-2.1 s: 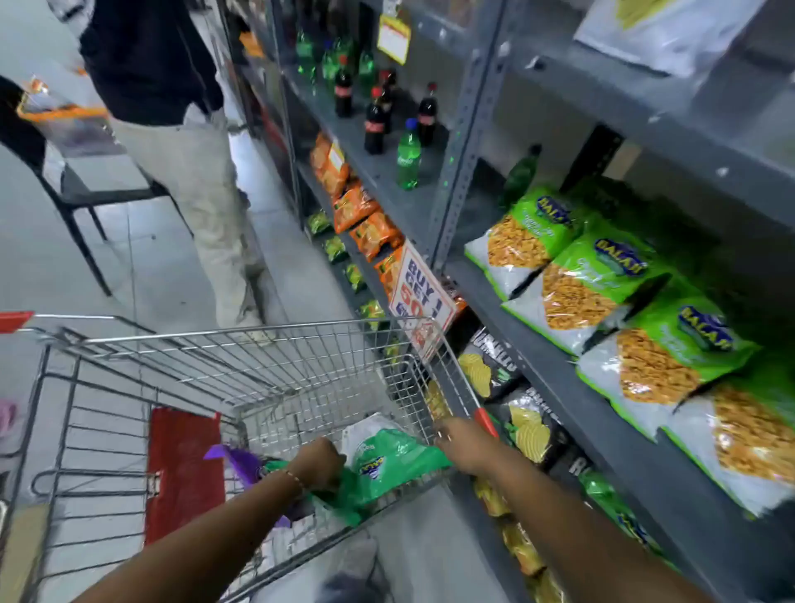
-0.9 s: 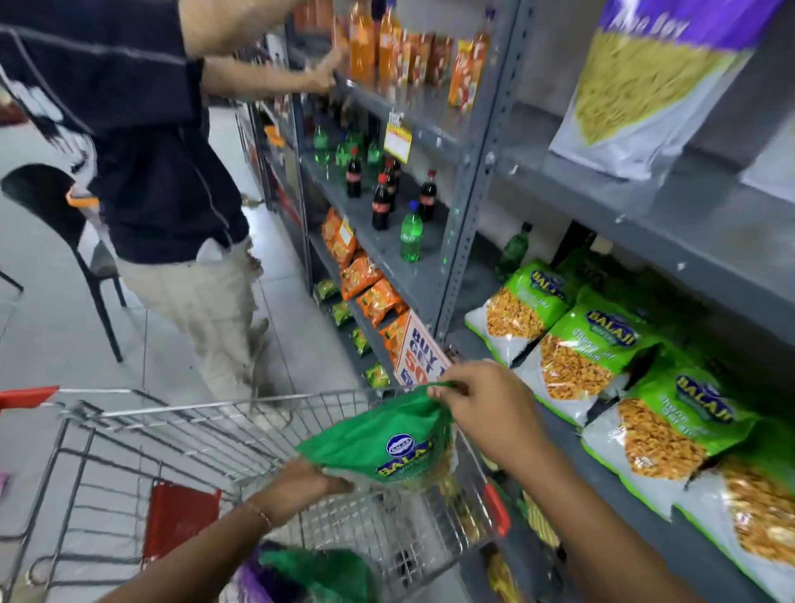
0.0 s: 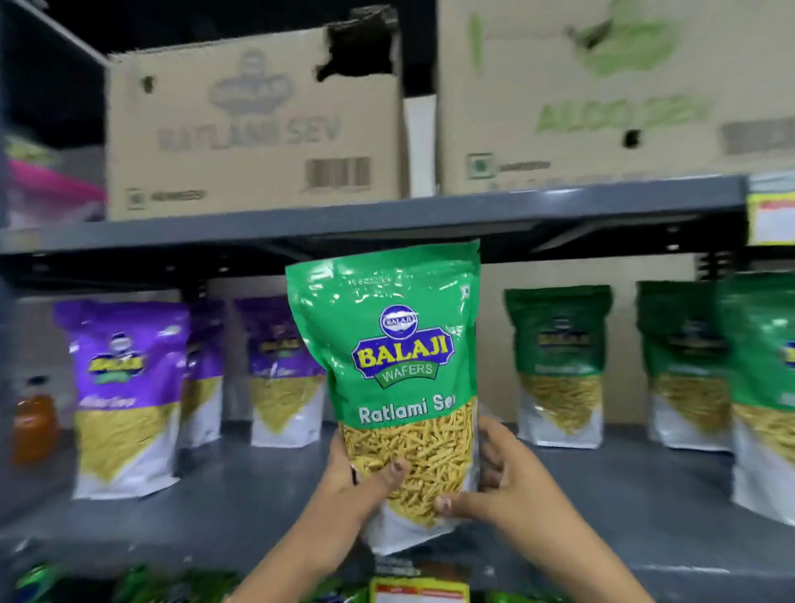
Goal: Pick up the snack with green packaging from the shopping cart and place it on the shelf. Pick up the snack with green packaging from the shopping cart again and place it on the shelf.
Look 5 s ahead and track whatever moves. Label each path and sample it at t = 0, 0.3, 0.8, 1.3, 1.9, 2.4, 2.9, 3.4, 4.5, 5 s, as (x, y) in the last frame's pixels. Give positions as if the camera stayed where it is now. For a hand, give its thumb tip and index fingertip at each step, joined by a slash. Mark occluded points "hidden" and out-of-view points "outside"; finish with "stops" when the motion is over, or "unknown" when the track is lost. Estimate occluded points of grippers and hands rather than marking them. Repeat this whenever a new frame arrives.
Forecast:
green Ratlami Sev snack pouch: (400, 388) (519, 390) (542, 382) (546, 379) hidden hidden hidden hidden (541, 382) (541, 382)
green Ratlami Sev snack pouch: hidden hidden hidden hidden hidden hidden outside outside (397, 386) (391, 387)
left hand: (413, 476)/(382, 418) (540, 444)/(493, 405) (556, 437)/(506, 407) (561, 434)/(507, 411) outside unknown
right hand: (434, 518)/(446, 435) (548, 487)/(561, 425) (566, 464)/(583, 419) (569, 461)/(593, 419) outside unknown

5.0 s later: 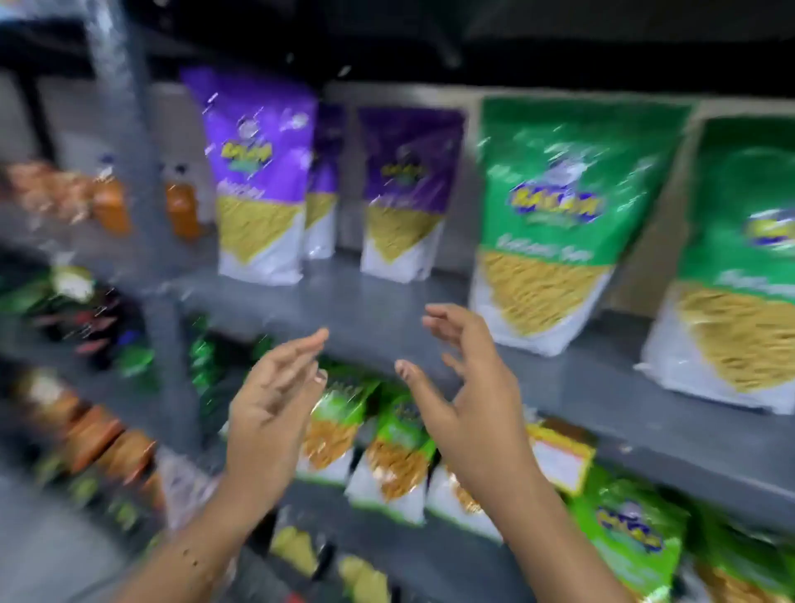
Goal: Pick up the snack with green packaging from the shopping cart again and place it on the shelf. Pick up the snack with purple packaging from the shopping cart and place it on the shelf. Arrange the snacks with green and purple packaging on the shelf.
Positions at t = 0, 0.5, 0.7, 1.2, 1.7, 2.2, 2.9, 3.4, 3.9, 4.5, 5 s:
green Ratlami Sev snack pouch: (739, 267) (739, 267) (739, 267) (739, 267) (739, 267) (739, 267) (739, 267) (739, 267) (739, 267) (746, 279) (787, 288)
purple Aloo Sev snack pouch: outside outside outside outside outside (182, 311) (363, 214) (356, 204) stops
left hand: (323, 381)/(325, 348) outside outside outside outside (168, 439)/(132, 370) (333, 259)/(335, 258) (327, 279)/(322, 277) (658, 322)/(625, 310) (728, 335)/(693, 332) (782, 369)/(745, 345)
right hand: (397, 365)/(422, 312) outside outside outside outside (168, 234)/(168, 228) (339, 299)/(395, 269) (340, 289)/(395, 256) outside (792, 389)/outside outside

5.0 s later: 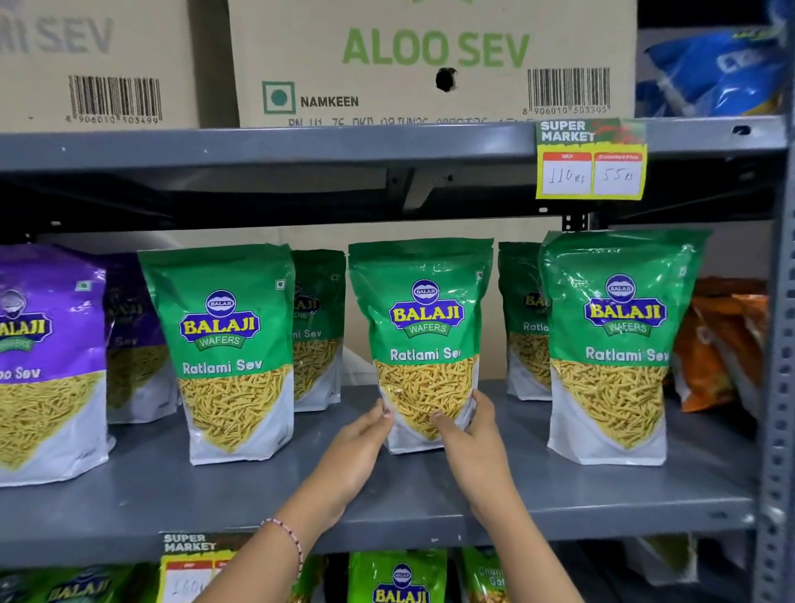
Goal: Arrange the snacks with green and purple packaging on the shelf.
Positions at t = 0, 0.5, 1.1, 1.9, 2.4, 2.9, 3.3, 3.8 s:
green Ratlami Sev snack pouch: (227, 353) (227, 353) (228, 353) (264, 353) stops
purple Aloo Sev snack pouch: (50, 364) (50, 364) (50, 364) (50, 364) (50, 364) (41, 361) (67, 359) (46, 363)
left hand: (394, 411)/(390, 397) (296, 399)/(288, 372) (190, 409)/(188, 389) (212, 424)/(218, 397) outside outside/(3, 427) (10, 430)/(20, 428) outside
right hand: (436, 411)/(459, 386) (467, 402)/(485, 377) (233, 433)/(291, 386) (273, 424)/(300, 388) (201, 400)/(219, 375) outside/(35, 410) (30, 450)/(75, 401) (68, 456)/(111, 393)

